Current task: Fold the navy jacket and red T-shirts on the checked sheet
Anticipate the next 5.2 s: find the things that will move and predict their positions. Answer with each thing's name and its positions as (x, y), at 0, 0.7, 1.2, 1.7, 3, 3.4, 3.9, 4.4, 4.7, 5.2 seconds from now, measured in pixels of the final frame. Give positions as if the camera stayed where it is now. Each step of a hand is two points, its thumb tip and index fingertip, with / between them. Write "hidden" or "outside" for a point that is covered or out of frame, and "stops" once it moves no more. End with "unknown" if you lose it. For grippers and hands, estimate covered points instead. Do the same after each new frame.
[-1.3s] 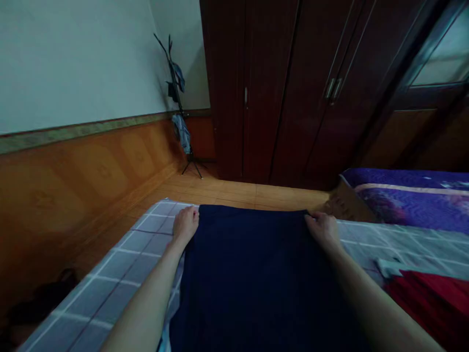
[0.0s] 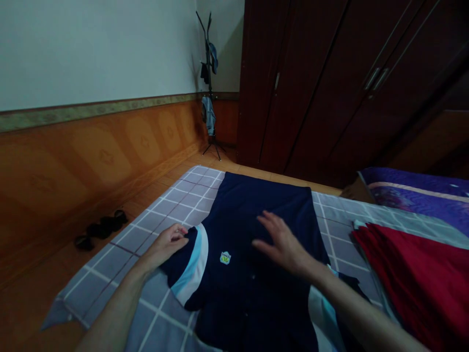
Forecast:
navy polo shirt with light blue and white stripes: (262, 249) (260, 255) (258, 260) (258, 258) (260, 259) (260, 259) (258, 263) (255, 258) (252, 253) (250, 255)
left hand: (191, 240)/(187, 236) (189, 247)/(183, 245) (178, 242)/(177, 233) (182, 242)/(178, 243) (175, 293)/(188, 288) (188, 281)/(196, 278) (236, 284)/(248, 257) outside outside outside
right hand: (256, 241)/(259, 217) outside/(200, 319) outside outside outside outside outside (363, 317)/(356, 300) (382, 337)/(369, 327) (381, 339)/(388, 348)

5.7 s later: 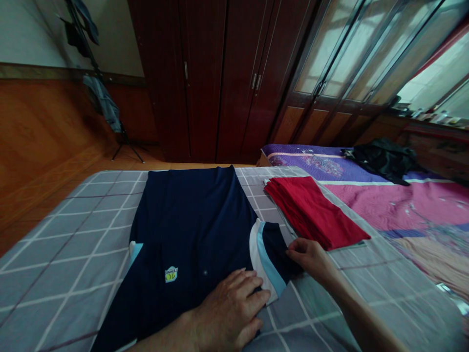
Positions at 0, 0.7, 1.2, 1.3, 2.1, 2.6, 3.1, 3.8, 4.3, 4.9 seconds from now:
navy polo shirt with light blue and white stripes: (198, 242) (196, 241) (196, 240) (196, 240) (196, 240) (195, 240) (196, 241) (202, 238) (208, 243) (213, 260)
left hand: (264, 332)/(275, 298) (263, 330)/(274, 298) (256, 303)/(266, 300) (248, 287)/(259, 288) (258, 293)/(261, 274) (257, 294)/(255, 283) (256, 299)/(254, 286) outside/(171, 323) (120, 344)/(152, 334) (173, 250)/(181, 238)
right hand: (287, 250)/(290, 252) (286, 246)/(290, 251) (255, 265)/(247, 256) (257, 271)/(250, 261) (271, 269)/(269, 277) (260, 242)/(251, 233) (246, 250)/(239, 228) (274, 275)/(262, 282) (289, 271)/(279, 284) (258, 268)/(244, 254)

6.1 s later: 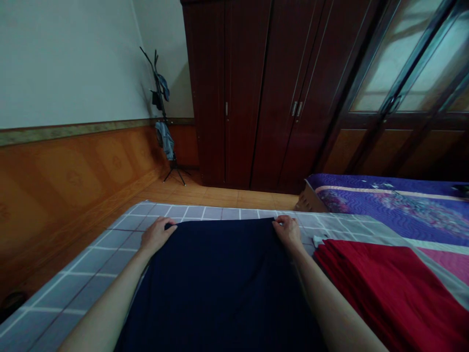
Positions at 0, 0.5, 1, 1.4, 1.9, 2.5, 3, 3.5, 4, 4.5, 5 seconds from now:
navy polo shirt with light blue and white stripes: (220, 298) (223, 295) (225, 292) (225, 292) (224, 292) (224, 290) (218, 291) (218, 295) (218, 290) (222, 293) (220, 300)
right hand: (276, 222)/(275, 224) (274, 221)/(275, 223) (269, 223)/(275, 226) (270, 221)/(275, 224) (271, 221)/(274, 224) (268, 221)/(272, 217) (215, 266)/(214, 240) (215, 262)/(213, 238) (227, 246)/(229, 228) unknown

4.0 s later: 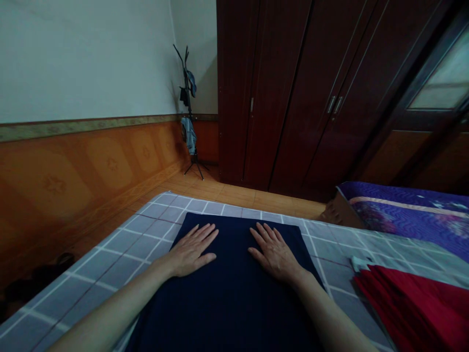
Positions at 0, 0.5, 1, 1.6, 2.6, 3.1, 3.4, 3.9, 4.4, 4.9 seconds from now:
navy polo shirt with light blue and white stripes: (234, 295) (239, 301) (236, 307) (229, 320) outside outside outside outside outside (234, 284)
left hand: (216, 256)/(219, 232) (206, 295)/(215, 258) (195, 307)/(204, 270) unknown

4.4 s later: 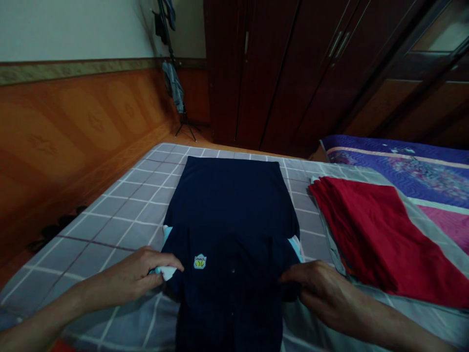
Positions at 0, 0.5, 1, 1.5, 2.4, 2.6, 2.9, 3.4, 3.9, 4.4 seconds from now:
navy polo shirt with light blue and white stripes: (232, 235) (230, 196) (232, 194) (232, 191) (233, 198) stops
left hand: (163, 275)/(185, 274) (195, 168)/(197, 168) (198, 170)/(195, 164) unknown
right hand: (308, 293)/(275, 287) (267, 171)/(268, 171) (265, 171)/(263, 171) (271, 185)/(277, 180) (278, 176)/(278, 170) (267, 172)/(267, 170) (255, 171)/(256, 172) (257, 167)/(254, 169) (256, 173)/(254, 174) (256, 172)/(254, 172)

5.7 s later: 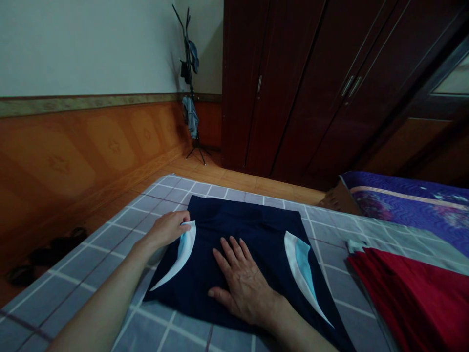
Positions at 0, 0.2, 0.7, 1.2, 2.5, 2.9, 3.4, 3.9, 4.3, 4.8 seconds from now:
navy polo shirt with light blue and white stripes: (240, 262) (241, 263) (236, 261) (235, 262) (240, 253) (240, 253) (240, 256) (240, 260) (235, 252) (205, 238)
left hand: (187, 225)/(187, 227) (199, 223)/(205, 220) (222, 246)/(229, 224) (226, 252)/(229, 225) (257, 327)/(266, 284) outside/(254, 315) (194, 344)/(210, 304) (179, 297)/(189, 281) (164, 280)/(176, 266) (148, 258)/(157, 246)
right hand: (208, 295)/(212, 253) (208, 295)/(212, 253) (225, 264)/(237, 232) (234, 255)/(250, 228) (281, 296)/(285, 262) outside/(288, 330) (338, 326)/(333, 308) (324, 304)/(327, 310) (288, 250)/(288, 244) (148, 279)/(147, 270)

